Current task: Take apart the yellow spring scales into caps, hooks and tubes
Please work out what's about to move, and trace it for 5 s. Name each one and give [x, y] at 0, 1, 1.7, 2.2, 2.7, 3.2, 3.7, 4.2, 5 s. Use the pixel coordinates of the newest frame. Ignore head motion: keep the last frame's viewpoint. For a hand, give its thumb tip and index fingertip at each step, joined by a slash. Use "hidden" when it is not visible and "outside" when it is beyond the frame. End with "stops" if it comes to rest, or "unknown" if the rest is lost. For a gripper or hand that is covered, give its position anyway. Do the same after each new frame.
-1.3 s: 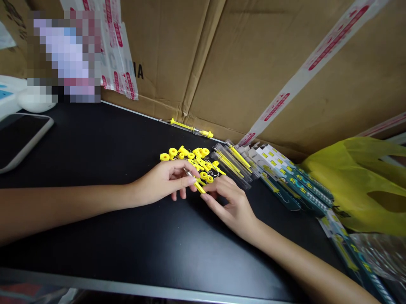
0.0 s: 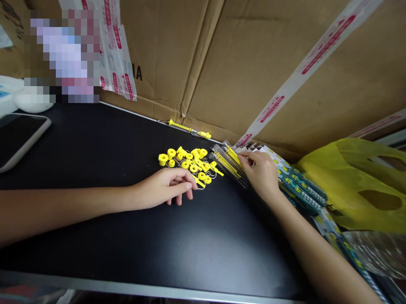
yellow spring scale: [190, 129] [189, 128] [188, 172] [173, 187] stops
left hand: [193, 186]/[194, 190] [199, 133]/[199, 131] [196, 176]/[205, 169] [190, 202]/[200, 182] [187, 197]/[194, 187] [187, 198]/[193, 189] stops
right hand: [239, 158]/[238, 156] [194, 224]/[204, 222] [227, 187]/[224, 198] [209, 194]/[212, 204] [205, 200]/[210, 202] [205, 201]/[206, 198] [204, 203]/[206, 202] stops

